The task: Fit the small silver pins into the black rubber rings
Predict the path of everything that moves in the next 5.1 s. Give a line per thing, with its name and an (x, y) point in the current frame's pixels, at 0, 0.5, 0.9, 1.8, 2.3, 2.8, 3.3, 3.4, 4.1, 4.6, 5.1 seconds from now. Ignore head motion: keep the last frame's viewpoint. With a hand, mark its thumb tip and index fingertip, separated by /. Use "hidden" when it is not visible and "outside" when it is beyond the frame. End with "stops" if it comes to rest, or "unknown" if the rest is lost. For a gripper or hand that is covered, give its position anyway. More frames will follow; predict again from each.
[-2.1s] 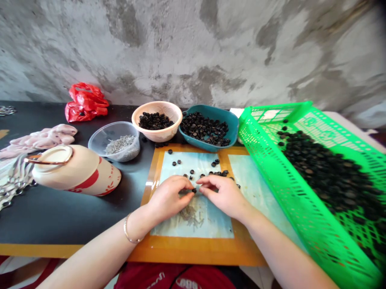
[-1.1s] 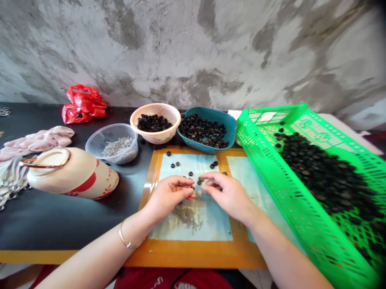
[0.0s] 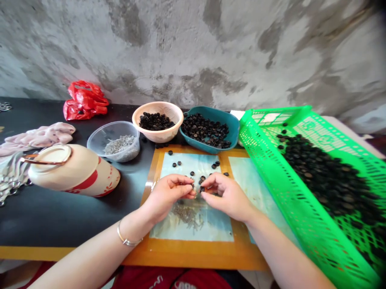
black rubber ring: (202, 189) (198, 189) (197, 191) (196, 193) (195, 201) (196, 203) (195, 202) (195, 201) (199, 201) stops
left hand: (195, 187)/(192, 183) (193, 187)/(192, 183) (193, 190)/(192, 185) (195, 192)/(195, 188) (197, 194)/(196, 197) (197, 198)/(193, 202) (197, 195)/(195, 204) (197, 194)/(196, 203) (206, 218)/(205, 192) (207, 221)/(206, 206) (207, 219)/(201, 207)
right hand: (202, 195)/(202, 189) (199, 194)/(200, 187) (200, 195)/(199, 188) (198, 198)/(198, 192) (196, 203)/(198, 200) (195, 207)/(187, 193) (194, 207)/(188, 196) (194, 205)/(189, 196) (196, 204)/(197, 201) (195, 210)/(202, 209) (195, 210)/(200, 207)

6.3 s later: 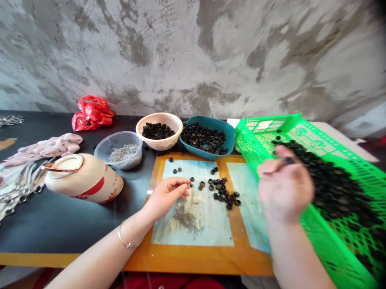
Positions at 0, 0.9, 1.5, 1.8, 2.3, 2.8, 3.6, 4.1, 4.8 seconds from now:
small black rubber ring: hidden (198, 191) (191, 190) (191, 191) (195, 201) (194, 198) stops
left hand: (189, 186)/(190, 183) (194, 192)/(197, 191) (193, 191)/(191, 188) (194, 192)/(191, 189) (198, 201)/(195, 200) (198, 201)/(194, 199) (197, 200)/(194, 198) (196, 196)/(192, 195) (196, 202)/(192, 201)
right hand: (296, 167)/(278, 154) (196, 194)/(196, 191) (197, 204)/(199, 204) (197, 204)/(198, 206) (199, 199)/(197, 199) (199, 200)/(194, 197) (199, 199)/(194, 194) (199, 197)/(195, 193) (197, 200)/(193, 196)

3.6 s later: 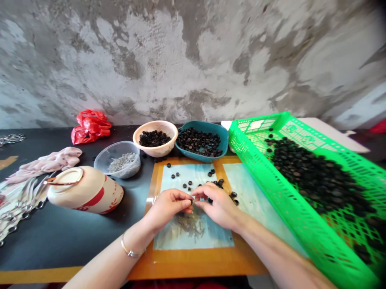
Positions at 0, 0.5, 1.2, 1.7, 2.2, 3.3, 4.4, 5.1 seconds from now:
black rubber ring: hidden hidden hidden hidden (215, 180) (196, 202) (196, 203) (194, 205)
right hand: (197, 201)/(192, 197) (198, 200)/(193, 196) (196, 203)/(191, 199) (222, 179)/(220, 177) (216, 182)/(213, 178) (193, 208)/(195, 200) (193, 210)/(195, 201) (190, 211)/(194, 204)

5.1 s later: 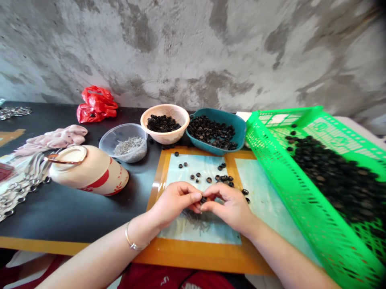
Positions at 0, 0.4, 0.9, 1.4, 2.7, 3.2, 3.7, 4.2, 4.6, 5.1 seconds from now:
black rubber ring: (204, 199) (202, 196) (203, 197) (204, 199) (203, 201) (201, 202) (200, 202) (200, 205) (199, 205) (199, 208)
left hand: (205, 194)/(202, 199) (202, 190)/(201, 193) (202, 192)/(201, 193) (202, 196)/(202, 195) (203, 196)/(201, 198) (203, 193)/(198, 201) (203, 191)/(197, 203) (204, 194)/(196, 204) (206, 194)/(194, 204) (206, 197)/(193, 207)
right hand: (199, 205)/(203, 198) (204, 200)/(202, 195) (204, 203)/(202, 197) (203, 206)/(200, 200) (201, 204)/(202, 200) (198, 204)/(204, 203) (197, 208)/(202, 202) (197, 209)/(200, 203) (197, 212)/(199, 203) (195, 211)/(198, 209)

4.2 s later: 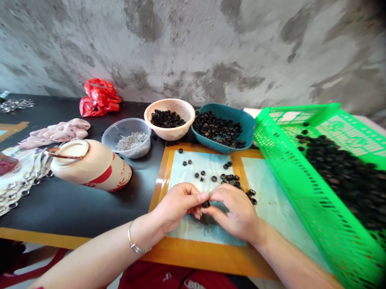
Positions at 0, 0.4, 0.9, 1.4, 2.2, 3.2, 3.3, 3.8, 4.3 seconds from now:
black rubber ring: (206, 205) (205, 205) (205, 208) (213, 209) (213, 203) hidden hidden hidden hidden
small black rubber ring: hidden hidden hidden hidden hidden (202, 180) (203, 180) (204, 182) (208, 188)
left hand: (211, 194)/(201, 203) (213, 194)/(199, 204) (213, 197)/(199, 207) (220, 234)/(213, 194) (218, 221)/(214, 192) (198, 186)/(203, 177) (200, 186)/(205, 178) (202, 185)/(206, 181) (205, 190)/(208, 186)
right hand: (203, 209)/(206, 203) (202, 212)/(205, 202) (201, 212)/(204, 209) (206, 212)/(213, 212) (210, 210)/(207, 199) (206, 216)/(202, 212) (205, 216)/(203, 212) (211, 196)/(211, 199) (215, 185)/(214, 187)

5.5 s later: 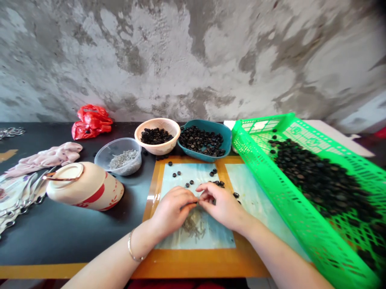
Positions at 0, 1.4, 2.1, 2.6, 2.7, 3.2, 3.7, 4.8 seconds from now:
black rubber ring: hidden (201, 197) (198, 200) (196, 201) (196, 201) (196, 201) (194, 205) (193, 210)
left hand: (194, 202)/(200, 201) (193, 200)/(191, 195) (195, 203)/(194, 199) (196, 203)/(193, 199) (195, 203)/(192, 199) (195, 200)/(190, 204) (195, 197)/(189, 207) (196, 199)/(188, 210)
right hand: (201, 201)/(196, 192) (201, 202)/(200, 193) (198, 205)/(199, 198) (197, 206)/(196, 199) (197, 208)/(196, 200) (197, 204)/(194, 199) (195, 208)/(193, 206) (191, 215)/(190, 199)

